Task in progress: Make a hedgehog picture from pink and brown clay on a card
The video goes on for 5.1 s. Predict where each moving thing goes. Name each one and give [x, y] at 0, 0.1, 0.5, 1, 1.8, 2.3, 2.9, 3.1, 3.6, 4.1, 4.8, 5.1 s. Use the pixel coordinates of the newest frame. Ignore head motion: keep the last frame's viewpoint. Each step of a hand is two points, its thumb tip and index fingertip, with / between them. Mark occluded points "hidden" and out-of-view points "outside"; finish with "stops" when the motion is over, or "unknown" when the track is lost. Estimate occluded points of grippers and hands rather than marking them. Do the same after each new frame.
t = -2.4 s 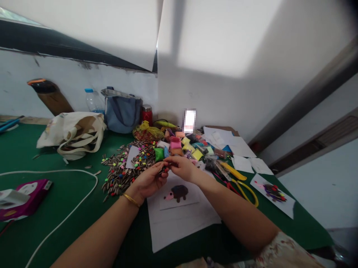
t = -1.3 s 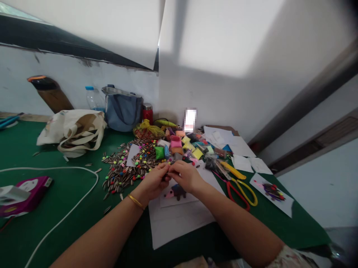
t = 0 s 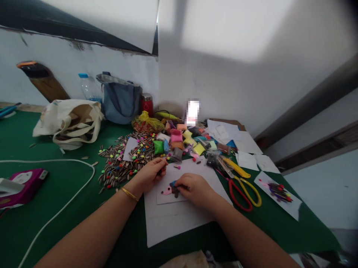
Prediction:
handful of sunflower seeds: [161, 171] [161, 171] [161, 171] [162, 171] [169, 182] [160, 169] [161, 170] [161, 170] [161, 170] [161, 170] [162, 173] [162, 174]
striped sunflower seed: hidden hidden hidden hidden hidden [177, 171] [173, 183] [173, 183] [172, 184] [172, 185] hidden hidden
left hand: [169, 160]/[166, 165] [169, 161]/[166, 165] [169, 161]/[167, 165] [169, 161]/[167, 165] [178, 168]/[180, 174] [164, 158]/[167, 161] [166, 160]/[168, 163] [166, 159]/[168, 163] [166, 159]/[168, 163] [166, 159]/[168, 163] [175, 169]/[172, 179] [169, 161]/[168, 171]
right hand: [179, 188]/[174, 187] [178, 187]/[173, 187] [177, 187]/[172, 187] [176, 188]/[172, 189] [175, 175]/[174, 174] [181, 173]/[174, 169] [177, 181]/[172, 182] [176, 181]/[173, 182] [175, 181]/[172, 183] [175, 181]/[172, 184] [177, 172]/[175, 170] [178, 175]/[170, 169]

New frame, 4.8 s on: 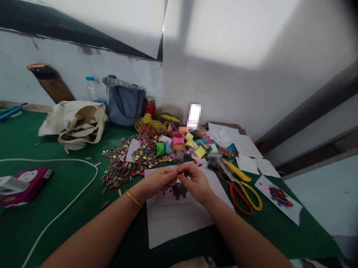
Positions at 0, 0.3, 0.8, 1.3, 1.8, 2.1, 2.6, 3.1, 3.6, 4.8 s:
white card with clay hedgehog: [178, 192] [178, 192] [178, 192] [178, 192] [178, 192] [178, 192] [178, 190] [178, 184] stops
handful of sunflower seeds: [165, 174] [165, 175] [165, 176] [165, 176] [165, 176] [165, 175] [164, 174] [164, 170] [171, 180] hidden
striped sunflower seed: [177, 174] [176, 175] [175, 182] [174, 184] [174, 185] hidden hidden hidden hidden hidden
striped sunflower seed: hidden hidden hidden hidden hidden hidden hidden hidden [177, 174] [178, 183]
left hand: [178, 170]/[174, 181] [172, 162]/[171, 172] [172, 163]/[171, 172] [172, 162]/[171, 172] [172, 162]/[171, 172] [172, 162]/[171, 171] [173, 163]/[171, 170] [168, 163]/[173, 163] [178, 175]/[182, 168] [173, 164]/[169, 167]
right hand: [180, 174]/[177, 171] [180, 176]/[173, 170] [180, 180]/[174, 181] [179, 180]/[173, 183] [181, 182]/[172, 184] [184, 176]/[177, 175] [190, 175]/[186, 173] [191, 170]/[189, 171] [180, 175]/[178, 176] [182, 185]/[177, 186]

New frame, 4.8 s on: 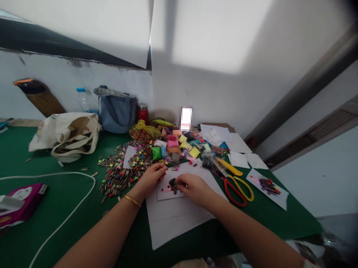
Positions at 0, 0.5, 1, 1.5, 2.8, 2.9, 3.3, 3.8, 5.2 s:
striped sunflower seed: hidden hidden hidden hidden [177, 174] [177, 174] [185, 173] [178, 179] hidden
left hand: [169, 167]/[166, 170] [168, 166]/[165, 169] [168, 166]/[166, 169] [169, 166]/[166, 169] [177, 177]/[181, 175] [178, 176]/[178, 178] [169, 166]/[170, 170] [168, 166]/[169, 168] [176, 174]/[180, 170]
right hand: [180, 185]/[175, 187] [179, 187]/[175, 188] [177, 188]/[175, 189] [177, 187]/[175, 189] [179, 174]/[178, 175] [179, 174]/[178, 175] [185, 171]/[182, 170] [181, 178]/[177, 179] [176, 177]/[173, 172]

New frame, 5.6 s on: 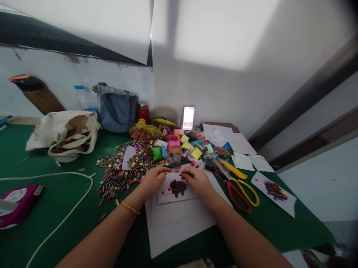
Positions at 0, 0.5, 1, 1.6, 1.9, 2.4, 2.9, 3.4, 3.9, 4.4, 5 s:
striped sunflower seed: [181, 176] [178, 180] [177, 181] [176, 181] hidden hidden hidden hidden hidden hidden hidden
left hand: [166, 174]/[172, 171] [168, 182]/[173, 183] [169, 183]/[174, 183] [168, 182]/[174, 181] [168, 176]/[176, 171] [165, 174]/[171, 172] [165, 180]/[172, 178] [167, 176]/[172, 174] [177, 173]/[174, 179] [179, 178]/[175, 184] [173, 171]/[172, 177]
right hand: [183, 174]/[179, 174] [182, 178]/[180, 180] [181, 179]/[179, 181] [180, 177]/[177, 180] [179, 177]/[176, 175] [185, 177]/[184, 180] [184, 180]/[182, 182] [183, 180]/[182, 182] [174, 186]/[173, 182] [180, 180]/[178, 180] [191, 171]/[186, 163]

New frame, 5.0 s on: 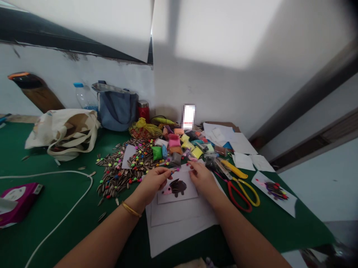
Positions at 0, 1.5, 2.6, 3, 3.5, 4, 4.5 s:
left hand: [174, 171]/[172, 176] [172, 171]/[172, 175] [170, 170]/[174, 168] [176, 174]/[175, 180] [172, 171]/[172, 178] [179, 179]/[175, 192] [171, 175]/[172, 180]
right hand: [192, 170]/[187, 163] [184, 170]/[182, 169] [185, 172]/[181, 171] [181, 176]/[178, 176] [186, 172]/[181, 167] [184, 184]/[179, 181] [187, 182]/[185, 184]

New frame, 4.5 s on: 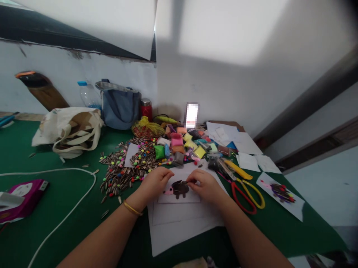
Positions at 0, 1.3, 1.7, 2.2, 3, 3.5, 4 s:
right hand: [189, 182]/[187, 183] [186, 187]/[184, 186] [185, 186]/[183, 187] [185, 185]/[183, 187] [185, 185]/[182, 187] [185, 184]/[183, 186] [190, 201]/[186, 173]

